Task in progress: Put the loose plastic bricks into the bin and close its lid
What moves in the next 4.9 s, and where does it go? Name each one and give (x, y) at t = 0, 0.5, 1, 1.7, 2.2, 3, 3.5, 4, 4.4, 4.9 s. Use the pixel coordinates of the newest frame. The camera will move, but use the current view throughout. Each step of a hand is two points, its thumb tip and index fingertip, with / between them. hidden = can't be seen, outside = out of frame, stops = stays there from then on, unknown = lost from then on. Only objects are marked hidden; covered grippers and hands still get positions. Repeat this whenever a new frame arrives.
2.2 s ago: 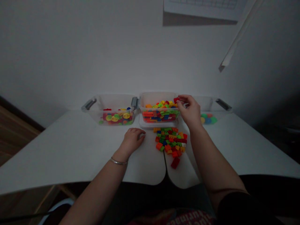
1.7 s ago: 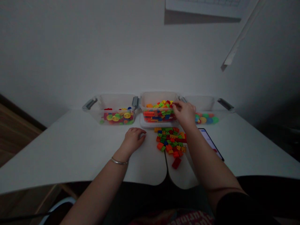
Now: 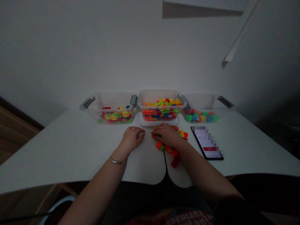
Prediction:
small orange brick: (154, 134) (164, 117) (176, 103) hidden hidden hidden hidden hidden hidden hidden
small green brick: hidden hidden hidden hidden hidden (155, 132) (162, 113) (175, 101) hidden hidden
right hand: (154, 137)/(151, 136) (165, 118)/(162, 114) (175, 102)/(174, 102) (170, 109)/(168, 106) (160, 133)/(155, 131) (156, 134)/(152, 132) (163, 115)/(159, 111) (178, 104)/(176, 101) (174, 107)/(173, 103) (157, 122)/(155, 121)

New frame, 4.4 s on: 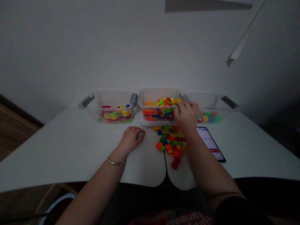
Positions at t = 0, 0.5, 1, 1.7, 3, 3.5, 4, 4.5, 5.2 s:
small blue brick: (159, 132) (159, 132) (159, 132) (158, 132) (173, 104) (178, 103) hidden hidden hidden
left hand: (143, 135)/(145, 134) (144, 135)/(145, 133) (144, 135)/(145, 134) (143, 135)/(145, 133) (143, 131)/(146, 129) (145, 135)/(148, 131) (143, 136)/(146, 132) (143, 137)/(146, 133) (148, 142)/(149, 131)
right hand: (176, 107)/(175, 103) (157, 123)/(156, 122) (160, 135)/(157, 132) (157, 133)/(154, 133) (174, 108)/(173, 106) (179, 104)/(176, 102) (169, 147)/(165, 131) (162, 167)/(157, 146) (154, 140)/(150, 137)

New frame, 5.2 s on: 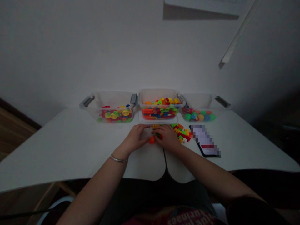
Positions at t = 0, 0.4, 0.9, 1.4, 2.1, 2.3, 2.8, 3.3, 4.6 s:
pile of colorful plastic bricks: (172, 133) (170, 132) (159, 131) (161, 131) (158, 133) (157, 132) (155, 133) stops
right hand: (155, 136)/(151, 133) (146, 130)/(142, 128) (167, 130)/(171, 121) (168, 131)/(173, 125) (161, 143)/(162, 131) (161, 138)/(162, 131) (160, 130)/(158, 127) (158, 128)/(157, 124) (163, 126)/(163, 126)

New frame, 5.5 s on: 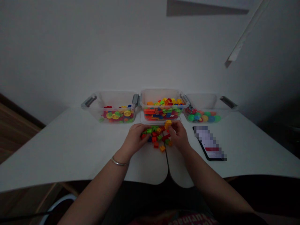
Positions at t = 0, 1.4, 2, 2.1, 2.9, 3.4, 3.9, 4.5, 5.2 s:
light green brick: hidden (147, 130) (148, 129) (148, 129) (175, 105) (176, 104) hidden hidden hidden
left hand: (148, 134)/(151, 128) (146, 134)/(148, 127) (145, 131)/(144, 122) (145, 131)/(143, 121) (147, 134)/(145, 123) (148, 141)/(148, 128) (148, 141)/(149, 128) (149, 138)/(151, 128) (148, 134)/(151, 129)
right hand: (168, 126)/(167, 125) (175, 107)/(176, 97) (146, 131)/(142, 126) (146, 131)/(142, 127) (177, 108)/(174, 105) (177, 106)/(175, 103) (171, 110)/(170, 103) (157, 130)/(158, 126) (157, 128)/(155, 125)

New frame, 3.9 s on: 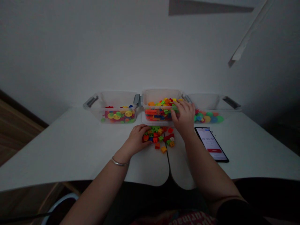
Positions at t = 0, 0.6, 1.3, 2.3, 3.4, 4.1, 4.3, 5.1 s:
long yellow brick: hidden (161, 128) (159, 127) (182, 103) hidden hidden hidden hidden
left hand: (150, 141)/(151, 129) (150, 138)/(152, 129) (149, 135)/(153, 130) (148, 137)/(151, 133) (148, 136)/(151, 133) (148, 133)/(149, 126) (148, 132)/(149, 124) (146, 131)/(149, 126)
right hand: (173, 110)/(172, 103) (159, 131)/(159, 127) (159, 129)/(157, 125) (184, 105)/(182, 102) (163, 119)/(159, 119) (160, 127)/(156, 122) (156, 129)/(152, 123) (155, 130)/(151, 126)

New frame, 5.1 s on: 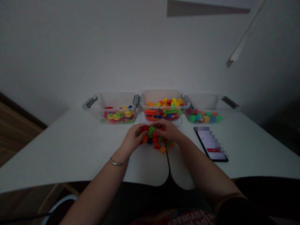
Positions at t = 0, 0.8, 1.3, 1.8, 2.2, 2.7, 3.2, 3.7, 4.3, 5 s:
light green brick: (151, 130) (183, 102) hidden hidden hidden hidden hidden hidden hidden hidden
red brick: (145, 128) (143, 128) (143, 129) (146, 129) (146, 129) (145, 129) (163, 117) (172, 104) hidden hidden
left hand: (145, 131)/(148, 127) (144, 131)/(145, 127) (145, 131)/(146, 127) (146, 131)/(145, 122) (147, 130)/(145, 120) (146, 132)/(144, 119) (147, 132)/(148, 127) (148, 138)/(148, 130) (148, 139)/(148, 129) (147, 135)/(149, 129)
right hand: (154, 131)/(150, 126) (187, 104)/(184, 102) (178, 108)/(179, 100) (173, 112)/(178, 97) (154, 125)/(149, 121) (148, 131)/(146, 127) (159, 119)/(157, 114) (175, 106)/(173, 100) (169, 112)/(167, 104) (152, 127)/(149, 123)

